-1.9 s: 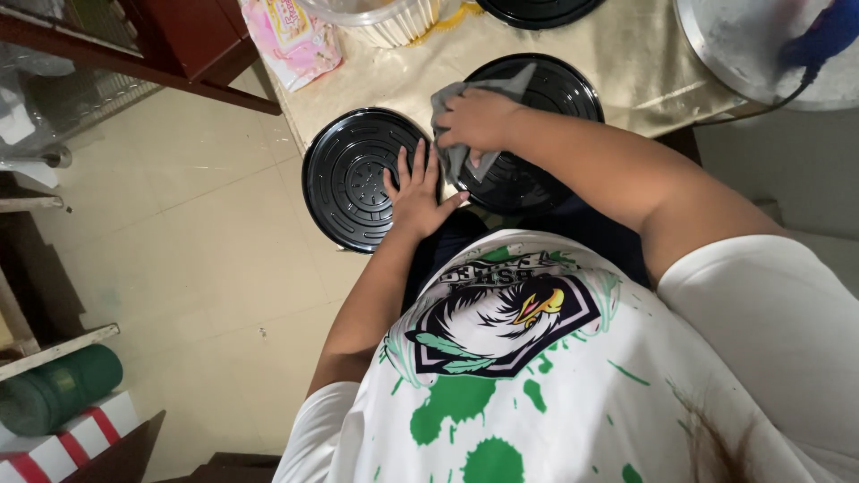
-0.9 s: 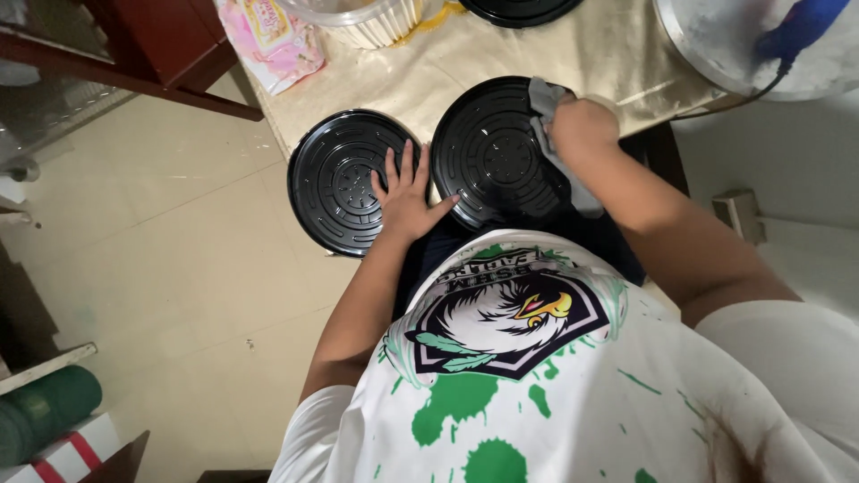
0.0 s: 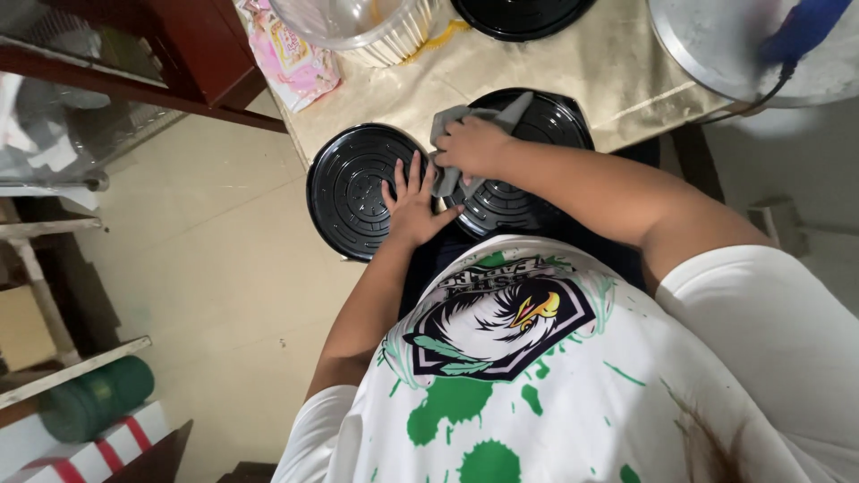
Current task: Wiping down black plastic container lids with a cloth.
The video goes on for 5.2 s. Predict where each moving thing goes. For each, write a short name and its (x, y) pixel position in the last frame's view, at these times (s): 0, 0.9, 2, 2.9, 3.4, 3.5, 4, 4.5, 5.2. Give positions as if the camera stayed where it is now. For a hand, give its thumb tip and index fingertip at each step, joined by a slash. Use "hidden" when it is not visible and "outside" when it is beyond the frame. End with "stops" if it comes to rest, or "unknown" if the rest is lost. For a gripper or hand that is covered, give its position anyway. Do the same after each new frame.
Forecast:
gray cloth: (470, 131) (533, 97) (476, 122) (515, 143) (501, 168) (493, 157) (492, 130) (540, 173) (487, 173)
left hand: (463, 213)/(433, 162) (466, 215)/(428, 157) (464, 215)/(428, 156) (460, 197)/(442, 157) stops
right hand: (468, 181)/(445, 162) (532, 117)/(547, 88) (470, 154)/(441, 152) (506, 189)/(507, 143) (505, 223)/(482, 200) (495, 210)/(474, 186) (475, 177)/(466, 131) (552, 209)/(534, 201) (495, 216)/(474, 190)

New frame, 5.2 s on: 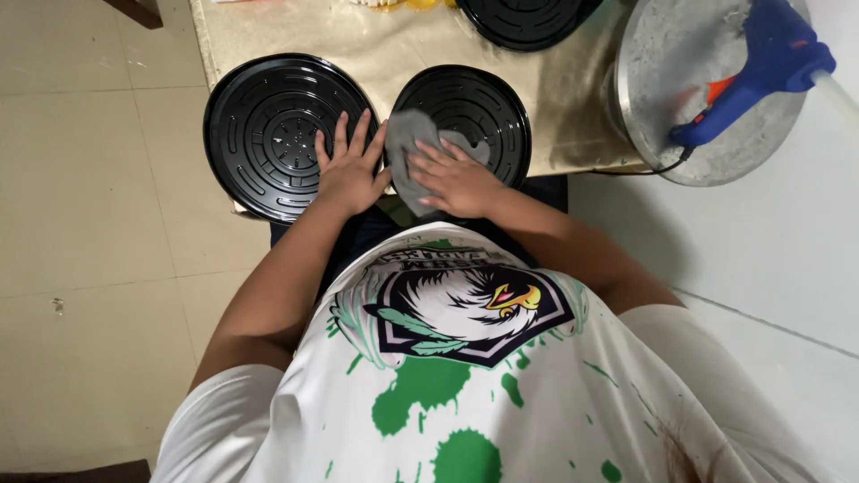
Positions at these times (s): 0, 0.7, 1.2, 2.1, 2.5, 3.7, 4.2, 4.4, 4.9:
gray cloth: (427, 158) (460, 110) (415, 151) (446, 128) (402, 164) (428, 176) (441, 139) (461, 167) (484, 154)
left hand: (393, 174)/(384, 122) (394, 172)/(386, 124) (402, 176)/(383, 123) (404, 188)/(383, 120) stops
right hand: (424, 204)/(409, 172) (448, 108)/(484, 74) (406, 168)/(395, 121) (443, 132)/(468, 89) (406, 178)/(389, 172) (442, 204)/(413, 167) (440, 104)/(457, 56) (468, 142)/(478, 96) (504, 154)/(502, 140)

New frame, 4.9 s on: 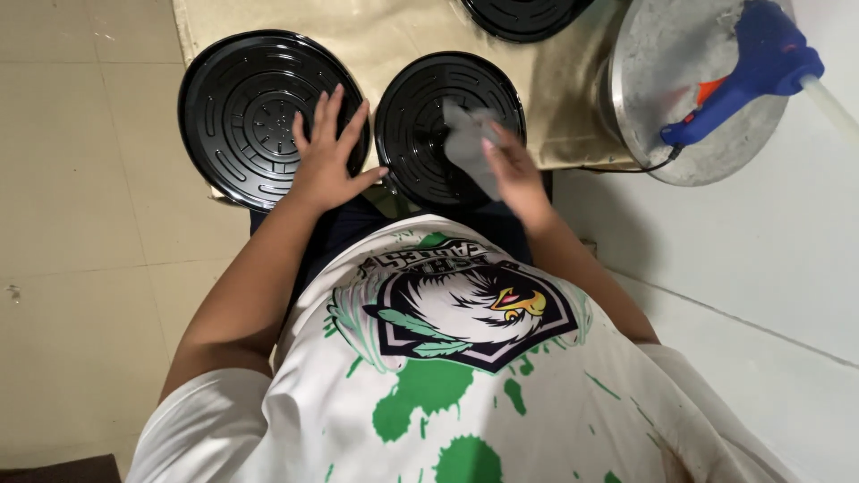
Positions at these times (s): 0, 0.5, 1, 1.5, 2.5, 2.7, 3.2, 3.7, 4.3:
gray cloth: (472, 142) (334, 110) (319, 118) stops
round black plastic lid: (526, 8) (526, 8) (526, 8) outside (468, 105) (464, 95) (477, 157) (481, 185) (495, 172)
left hand: (386, 175)/(365, 103) (311, 133)/(277, 71) (387, 197)/(403, 153) (360, 184)/(367, 152) (353, 87)/(357, 65) (351, 97)/(352, 78) (416, 156)/(423, 131) (432, 185)/(453, 162) (478, 183)/(495, 170)
right hand: (490, 145)/(489, 131) (453, 173)/(457, 132) (500, 83)/(506, 40) (507, 67)/(513, 50) (574, 116)/(600, 101) (543, 121)/(551, 91) (534, 152)/(543, 140) (514, 189)/(489, 160) (484, 175)/(491, 146)

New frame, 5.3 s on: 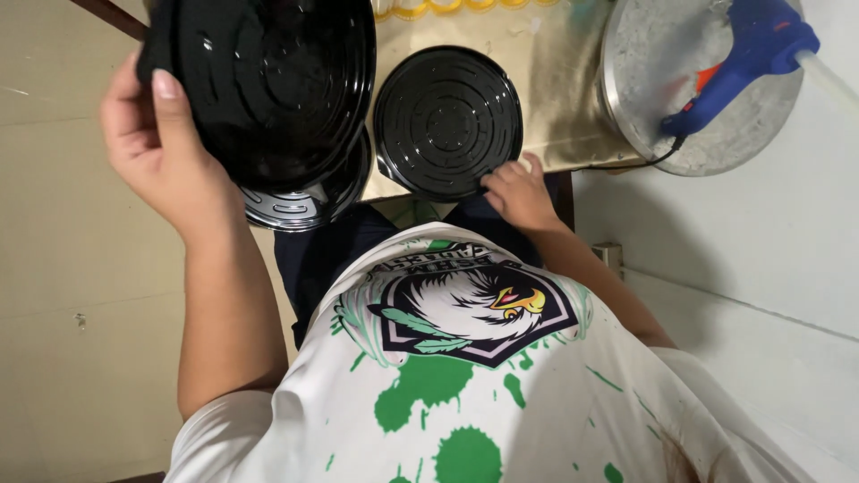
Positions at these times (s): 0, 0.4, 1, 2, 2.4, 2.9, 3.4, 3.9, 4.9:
round black plastic lid: (447, 123) (522, 96) (466, 125) (476, 139) (471, 173) (476, 196) (474, 199) (469, 186) (448, 161)
round black plastic lid: (268, 74) (327, 79) (429, 134) (470, 133) (468, 182) (477, 210) (476, 213) (470, 197) (449, 170)
left hand: (158, 80)/(144, 59) (255, 80)/(232, 52) (405, 115)/(407, 91) (451, 155)/(459, 131) (441, 173)/(450, 155) (454, 221)/(445, 206) (452, 223)/(444, 211) (443, 201)/(442, 196) (436, 178)/(441, 149)
right hand: (490, 198)/(485, 184) (520, 174)/(534, 161) (431, 229)/(436, 220) (413, 212)/(402, 194) (488, 180)/(518, 141) (494, 209)/(500, 199) (491, 214)/(501, 200) (485, 190)/(491, 185) (458, 167)/(469, 149)

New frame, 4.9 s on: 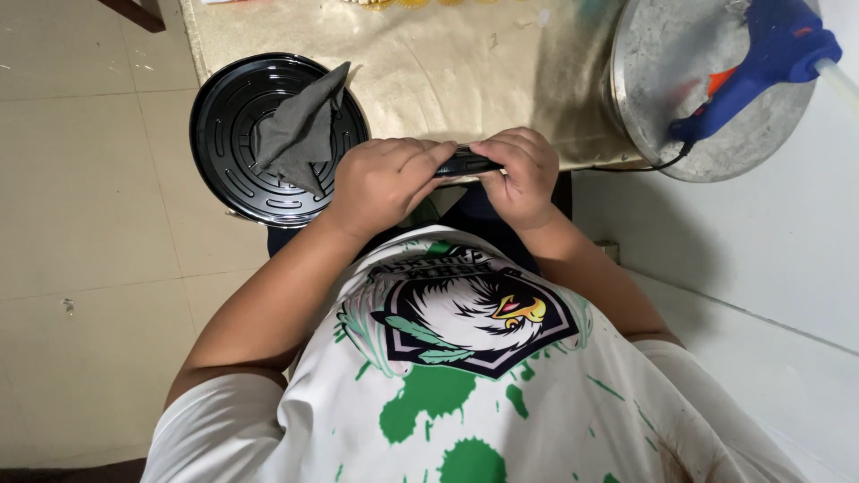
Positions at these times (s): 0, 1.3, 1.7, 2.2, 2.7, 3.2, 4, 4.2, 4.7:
round black plastic lid: (456, 158) (455, 156) (456, 150) (455, 152) (460, 153) (458, 150) (460, 148) (467, 152) (481, 158)
round black plastic lid: (456, 168) (455, 165) (456, 161) (455, 161) (460, 161) (458, 159) (458, 158) (465, 169) (481, 175)
left hand: (443, 176)/(450, 146) (439, 173)/(443, 142) (435, 165)/(440, 141) (437, 168)/(443, 141) (444, 170)/(459, 139) (446, 167)/(462, 132) (446, 156)/(460, 127) (468, 142)/(480, 109) (452, 172)/(456, 127)
right hand: (466, 165)/(478, 147) (481, 160)/(472, 144) (474, 153)/(471, 139) (473, 156)/(469, 139) (479, 157)/(477, 140) (475, 159)/(478, 134) (465, 157)/(475, 131) (478, 137)/(480, 113) (535, 149)/(543, 124)

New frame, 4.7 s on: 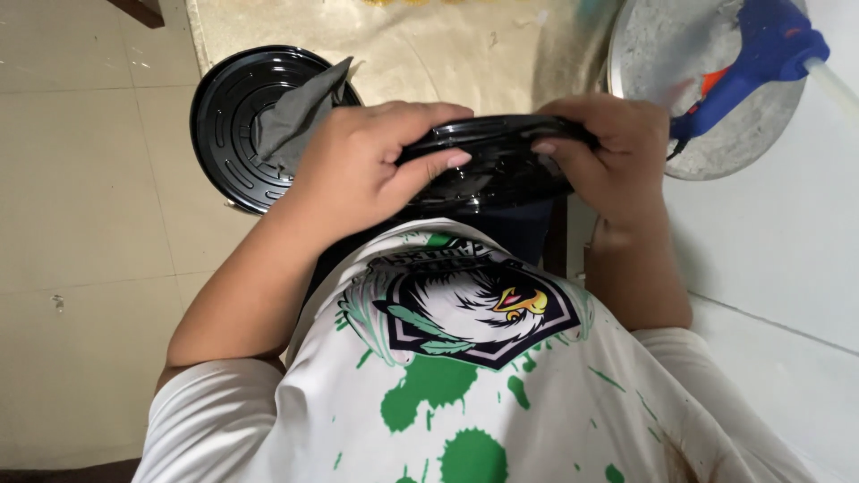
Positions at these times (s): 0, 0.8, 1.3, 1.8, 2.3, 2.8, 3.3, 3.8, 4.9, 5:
left hand: (459, 159)/(463, 115) (453, 176)/(453, 138) (465, 182)/(455, 143) (445, 160)/(448, 131) (450, 159)/(445, 129) (460, 169)/(452, 132) (459, 169)/(438, 142) (459, 163)/(437, 135) (451, 170)/(433, 153) (450, 170)/(435, 150)
right hand: (539, 141)/(546, 117) (519, 166)/(535, 144) (519, 157)/(535, 136) (513, 153)/(523, 124) (511, 156)/(523, 124) (516, 156)/(546, 109) (537, 153)/(546, 162) (515, 157)/(544, 168) (502, 152)/(508, 131) (495, 163)/(505, 123)

